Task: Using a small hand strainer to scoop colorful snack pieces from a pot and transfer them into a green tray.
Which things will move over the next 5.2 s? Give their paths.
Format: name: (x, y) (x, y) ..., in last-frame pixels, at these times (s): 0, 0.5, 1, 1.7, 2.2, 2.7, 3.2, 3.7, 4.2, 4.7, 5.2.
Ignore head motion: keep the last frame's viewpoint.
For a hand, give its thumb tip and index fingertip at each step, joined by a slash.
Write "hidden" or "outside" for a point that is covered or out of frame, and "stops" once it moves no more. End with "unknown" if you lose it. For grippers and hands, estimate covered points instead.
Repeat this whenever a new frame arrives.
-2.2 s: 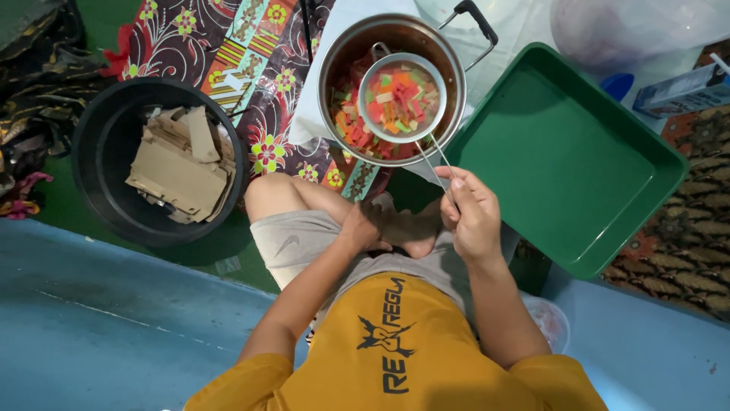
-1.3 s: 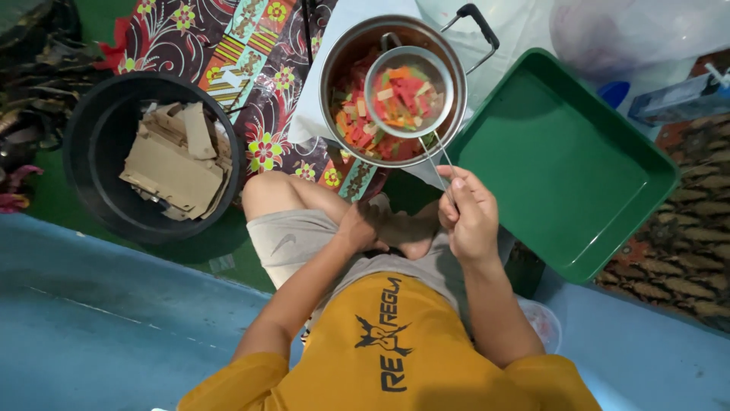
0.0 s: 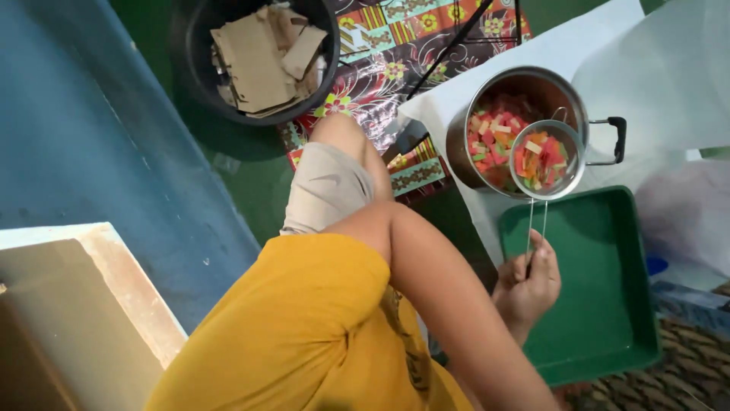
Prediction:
small metal hand strainer: (546, 160) (550, 152) (564, 160) (553, 149) (536, 154) (525, 156) (532, 152) (568, 164) (609, 178) (551, 158) (543, 156)
right hand: (545, 249)/(531, 232) (547, 243)/(534, 226) (549, 251)/(539, 233) (545, 235)/(525, 219) (529, 245)/(522, 227) (521, 247)/(513, 228) (514, 238)/(502, 223) (532, 252)/(527, 230) (562, 257)/(570, 231) (537, 229)/(545, 209) (545, 240)/(548, 217)

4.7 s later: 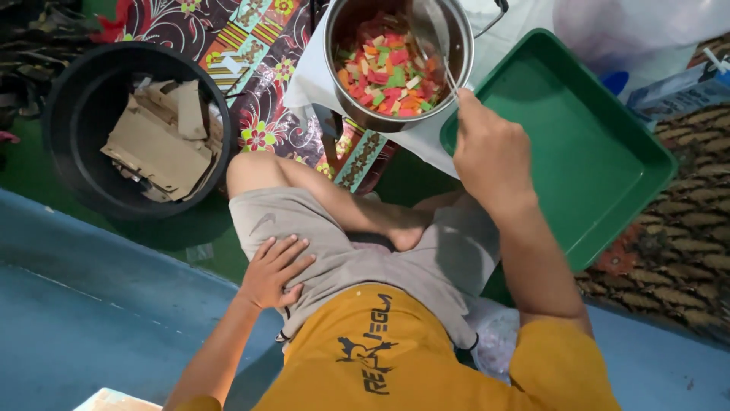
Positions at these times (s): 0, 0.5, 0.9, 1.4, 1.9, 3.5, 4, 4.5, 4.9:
small metal hand strainer: (429, 37) (414, 40) (465, 25) (464, 49) (436, 60) (420, 63) (406, 54) (401, 52) (410, 47)
left hand: (304, 287)/(316, 258) (326, 179)/(321, 154) (382, 87)/(380, 35) (377, 92)/(377, 61) (374, 29)/(372, 20) unknown
right hand: (466, 115)/(460, 90) (476, 120)/(463, 96) (512, 126)/(521, 89) (477, 166)/(478, 121) (468, 145)/(467, 109) (447, 154)/(451, 123) (434, 146)/(438, 113) stops

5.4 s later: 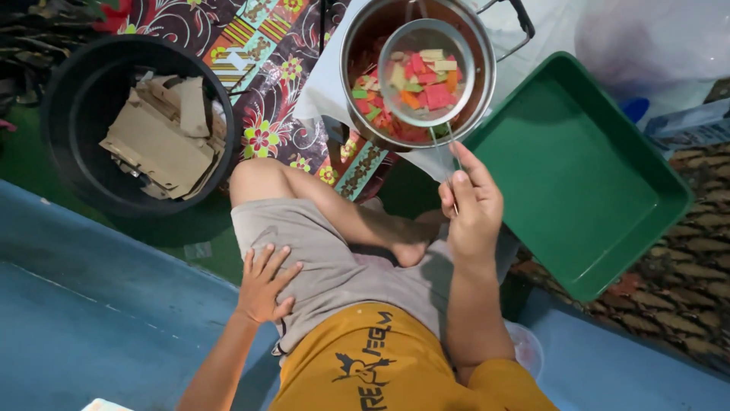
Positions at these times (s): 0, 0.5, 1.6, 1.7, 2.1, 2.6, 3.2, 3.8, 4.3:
small metal hand strainer: (425, 73) (420, 72) (442, 62) (426, 67) (423, 70) (415, 71) (403, 79) stops
right hand: (460, 174)/(458, 143) (462, 173)/(457, 143) (458, 170)/(461, 137) (457, 171)/(457, 139) (452, 173)/(454, 140) (452, 173)/(451, 140) (448, 175)/(445, 143) stops

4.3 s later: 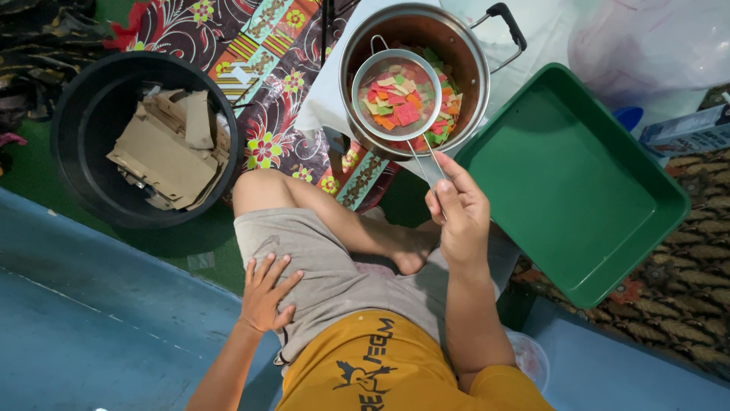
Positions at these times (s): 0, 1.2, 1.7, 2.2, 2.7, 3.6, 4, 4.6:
small metal hand strainer: (397, 95) (417, 81) (421, 81) (421, 83) (422, 87) (427, 94) stops
left hand: (296, 309)/(303, 272) (296, 309)/(304, 272) (296, 309)/(304, 273) (296, 310)/(304, 273) (296, 310)/(304, 274) (293, 312)/(301, 275) (294, 314)/(301, 279) (298, 338)/(305, 311)
right hand: (443, 182)/(439, 152) (461, 177)/(455, 151) (463, 179)/(460, 151) (463, 178)/(461, 149) (463, 178)/(465, 149) (474, 205)/(498, 181) (418, 244)/(413, 234) (387, 261)/(381, 255)

